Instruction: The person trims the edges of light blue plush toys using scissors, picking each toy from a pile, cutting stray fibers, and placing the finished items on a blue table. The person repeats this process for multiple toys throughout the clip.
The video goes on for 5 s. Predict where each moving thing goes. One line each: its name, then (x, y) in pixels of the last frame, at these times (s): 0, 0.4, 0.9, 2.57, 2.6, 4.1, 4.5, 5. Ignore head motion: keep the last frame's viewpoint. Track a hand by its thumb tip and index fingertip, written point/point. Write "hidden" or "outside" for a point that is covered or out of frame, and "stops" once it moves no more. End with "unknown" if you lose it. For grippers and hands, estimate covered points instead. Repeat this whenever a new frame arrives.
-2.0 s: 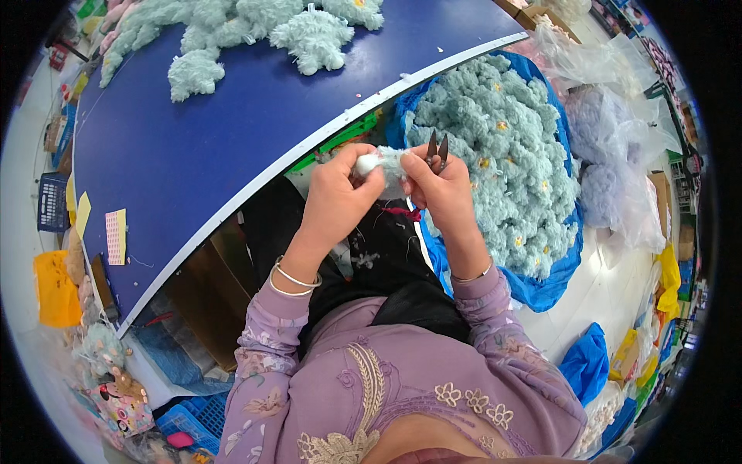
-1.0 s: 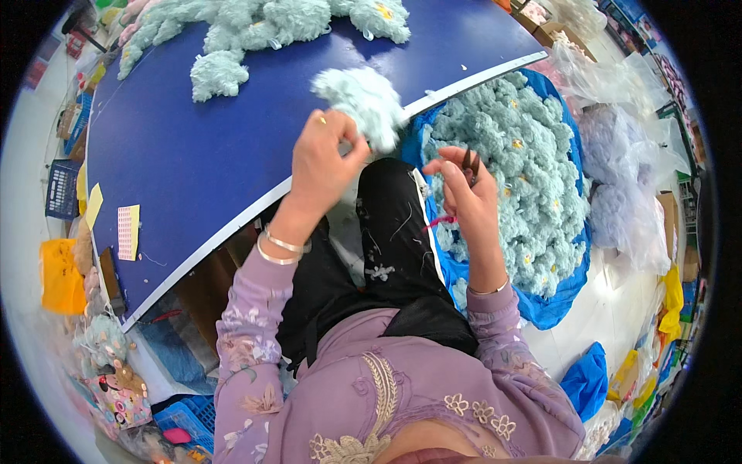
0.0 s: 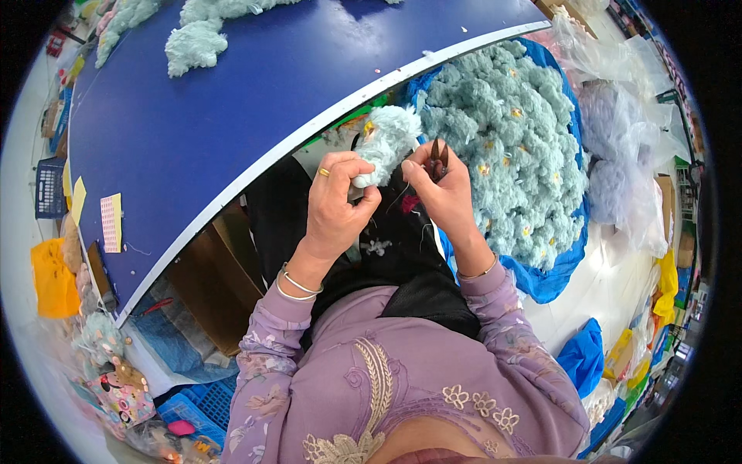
black thread snips with pink cord: (437, 162) (420, 169) (425, 151) (410, 176) (410, 175) (467, 166) (451, 151) (474, 151)
light blue plush toy: (386, 142) (391, 153) (393, 156) (398, 155) (399, 155) (411, 166) (412, 176) (424, 176)
left hand: (366, 185)/(365, 167) (375, 199)/(372, 186) (380, 180)/(377, 174) (382, 180)/(380, 171) (382, 181)/(380, 172) (386, 190)/(379, 173) (421, 221)/(421, 213) (394, 184)/(386, 164)
right hand: (405, 168)/(412, 165) (402, 172)/(400, 160) (403, 157)/(405, 158) (407, 185)/(427, 190) (407, 184)/(426, 190) (437, 163)/(437, 168) (425, 154)/(434, 156) (454, 144)/(445, 143)

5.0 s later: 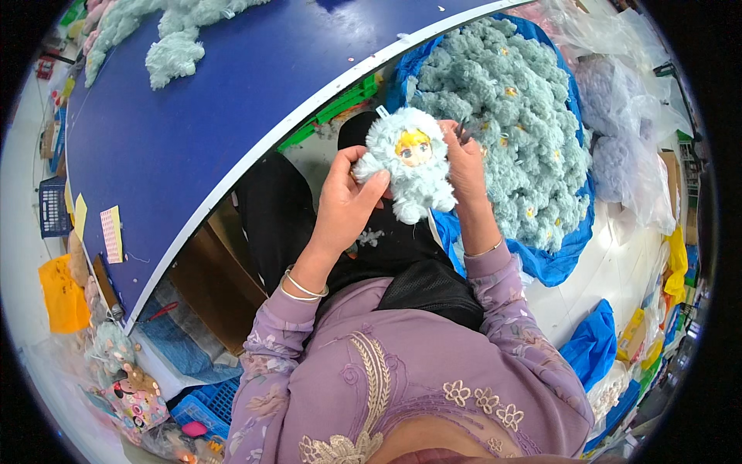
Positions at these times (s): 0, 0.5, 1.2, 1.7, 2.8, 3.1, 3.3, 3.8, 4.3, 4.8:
black thread snips with pink cord: (463, 133) (454, 138) (462, 139) (416, 122) (409, 172) (418, 186) (418, 190) (420, 183) (414, 159) (423, 159)
light blue plush toy: (174, 58) (174, 58) (187, 57) (343, 86) (393, 107) (398, 141) (395, 146) (380, 154) (363, 147) (355, 133)
left hand: (379, 174)/(370, 154) (380, 180)/(367, 164) (192, 70)/(174, 47) (271, 127)/(273, 117) (379, 170)/(383, 146) (368, 170)/(370, 144) (372, 176)/(368, 159) (363, 179)/(353, 171) (364, 177)/(353, 171) (358, 175)/(353, 172)
right hand: (441, 127)/(432, 127) (434, 132)/(428, 132) (441, 142)/(435, 142) (403, 123)/(392, 114) (418, 96)/(398, 92) (419, 125)/(393, 117) (422, 112)/(389, 118) (408, 113)/(398, 124) (390, 174)/(392, 156) (395, 174)/(398, 160)

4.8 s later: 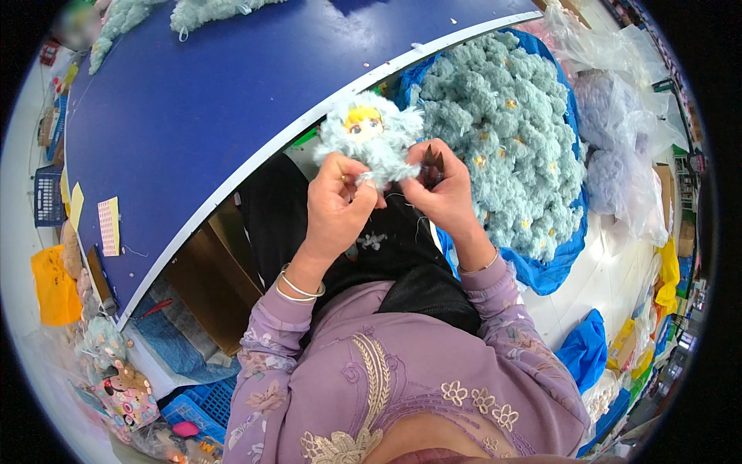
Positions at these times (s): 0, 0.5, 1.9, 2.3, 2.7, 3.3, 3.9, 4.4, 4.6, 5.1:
black thread snips with pink cord: (432, 166) (498, 143) (450, 141) (538, 137) (499, 139) (445, 124) (446, 128) (572, 137) (507, 130) (465, 133)
light blue plush toy: hidden outside (385, 140) (480, 146) hidden hidden hidden hidden hidden hidden
light blue plush toy: hidden hidden (208, 13) (208, 13) (209, 15) (380, 148) (405, 147) (530, 115) hidden hidden
light blue plush toy: hidden hidden outside outside outside outside outside outside outside (289, 6)
left hand: (370, 178)/(365, 175) (290, 1)/outside (359, 111)/(382, 113) (375, 129)/(379, 120) (224, 31)/(212, 7) (341, 167)/(366, 131) (386, 145)/(388, 135) (293, 43)/(294, 31) (270, 2)/outside (299, 31)/(271, 13)
right hand: (404, 179)/(408, 166) (474, 137)/(466, 131) (426, 143)/(414, 143) (517, 128)/(521, 123) (476, 136)/(475, 130) (417, 129)/(408, 113) (415, 128)/(415, 137) (550, 120)/(555, 114) (481, 119)/(479, 110) (438, 131)/(435, 132)

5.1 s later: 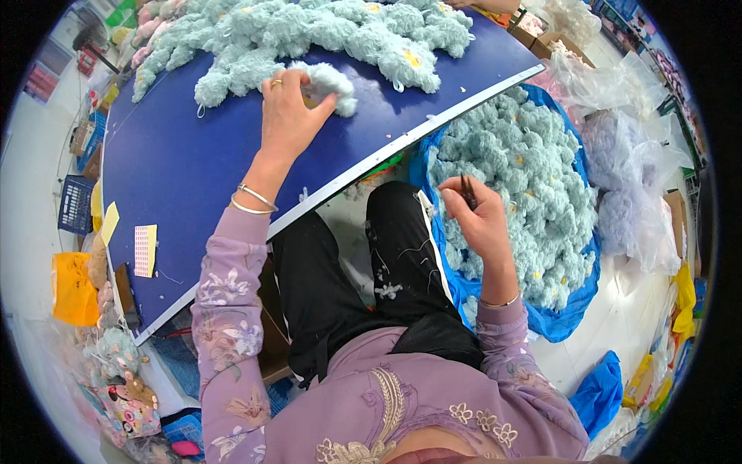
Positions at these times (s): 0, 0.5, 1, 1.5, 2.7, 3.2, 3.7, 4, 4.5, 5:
black thread snips with pink cord: (468, 194) (474, 185) (473, 189) (505, 185) (501, 187) (489, 188) (489, 185) (528, 187) (520, 196) (485, 184)
light blue plush toy: (325, 87) (410, 145) (439, 204) (467, 192) hidden hidden hidden hidden hidden hidden
light blue plush toy: (407, 65) (407, 65) (407, 65) (407, 65) (456, 191) (455, 189) (453, 198) (479, 189) hidden hidden
light blue plush toy: hidden hidden hidden hidden (379, 41) (379, 41) (379, 41) (379, 41) (382, 41) (420, 164)
left hand: (329, 100)/(306, 82) (389, 158)/(401, 124) (418, 213)/(437, 178) (434, 196)/(435, 183) (429, 208)/(436, 181) (441, 202)/(434, 191) (433, 186)/(435, 196) (434, 167)/(439, 166) (386, 58)/(382, 29) (416, 160)/(418, 142)
right hand: (446, 193)/(443, 194) (454, 184)/(451, 173) (452, 193)/(445, 196) (482, 179)/(485, 179) (480, 185)/(479, 184) (469, 184)/(461, 186) (472, 180)/(463, 189) (513, 175)/(508, 179) (502, 186)/(497, 183) (468, 182)/(466, 171)

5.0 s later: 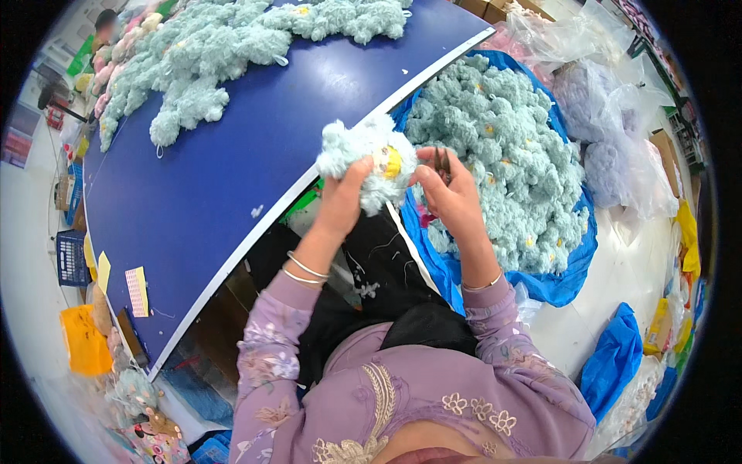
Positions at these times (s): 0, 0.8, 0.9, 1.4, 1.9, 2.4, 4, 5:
black thread snips with pink cord: (442, 167) (448, 167) (448, 164) (459, 136) (362, 88) (366, 88) (370, 199) (378, 206)
light blue plush toy: (369, 160) (410, 191) (409, 188) hidden hidden hidden hidden hidden
light blue plush toy: (204, 102) (204, 102) (204, 102) (204, 102) (204, 102) (217, 134) (318, 232) (347, 236)
bunch of light blue plush toys: (228, 44) (228, 44) (228, 44) (228, 44) (234, 52) (272, 64) (268, 105) (268, 105)
light blue plush toy: (167, 125) (167, 125) (167, 125) (167, 125) (167, 125) (151, 163) (152, 179) (152, 179)
left hand: (364, 157)/(366, 138) (379, 192)/(382, 190) (381, 190)/(384, 188) (223, 114)/(229, 112) (165, 54)/(154, 57) (235, 51)/(230, 57) (328, 239)/(311, 221) (341, 248)/(333, 240)
right hand: (421, 169)/(420, 157) (422, 177)/(419, 164) (426, 175)/(428, 159) (444, 130)/(429, 138) (348, 84)/(350, 96) (354, 84)/(353, 95) (338, 208)/(347, 212) (356, 216)/(360, 222)

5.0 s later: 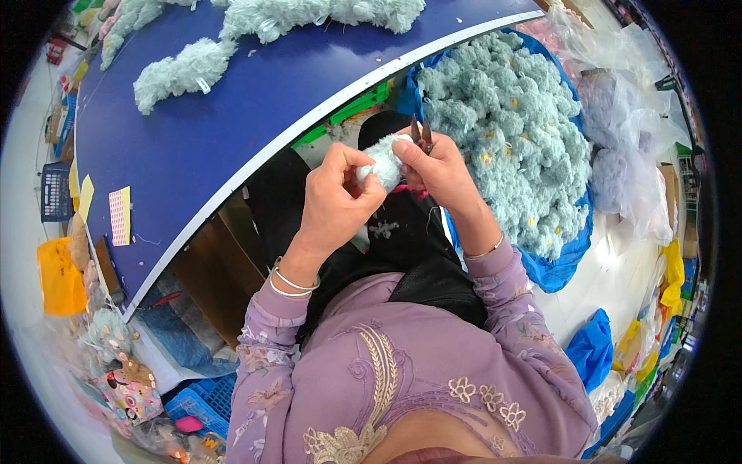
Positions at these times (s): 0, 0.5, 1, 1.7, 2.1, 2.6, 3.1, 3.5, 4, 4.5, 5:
black thread snips with pink cord: (421, 137) (422, 140) (425, 147) (437, 144) (554, 134) (464, 137) (438, 140) (438, 143) (445, 153) (450, 139) (556, 110)
light blue plush toy: (384, 161) (383, 160) (388, 151) (395, 150) hidden hidden hidden hidden hidden hidden hidden
light blue plush toy: (204, 63) (204, 63) (204, 63) (204, 63) (204, 63) (245, 59) (274, 83) (287, 89) (376, 158) (392, 164) (526, 86)
left hand: (370, 177)/(364, 166) (371, 170)/(365, 159) (384, 168)/(373, 165) (376, 167)/(373, 160) (190, 70)/(170, 55) (248, 82)/(228, 41) (279, 107)/(268, 61) (302, 112)/(289, 63) (337, 129)/(364, 118) (370, 138)/(398, 145) (367, 130)/(384, 130)
right hand: (395, 143)/(396, 152) (402, 145)/(398, 150) (404, 150)/(395, 151) (414, 145)/(410, 141) (526, 121)/(518, 114) (436, 136)/(430, 140) (421, 138)/(409, 149) (421, 143)/(406, 154) (414, 166)/(410, 144) (429, 139)/(412, 148) (529, 93)/(528, 83)

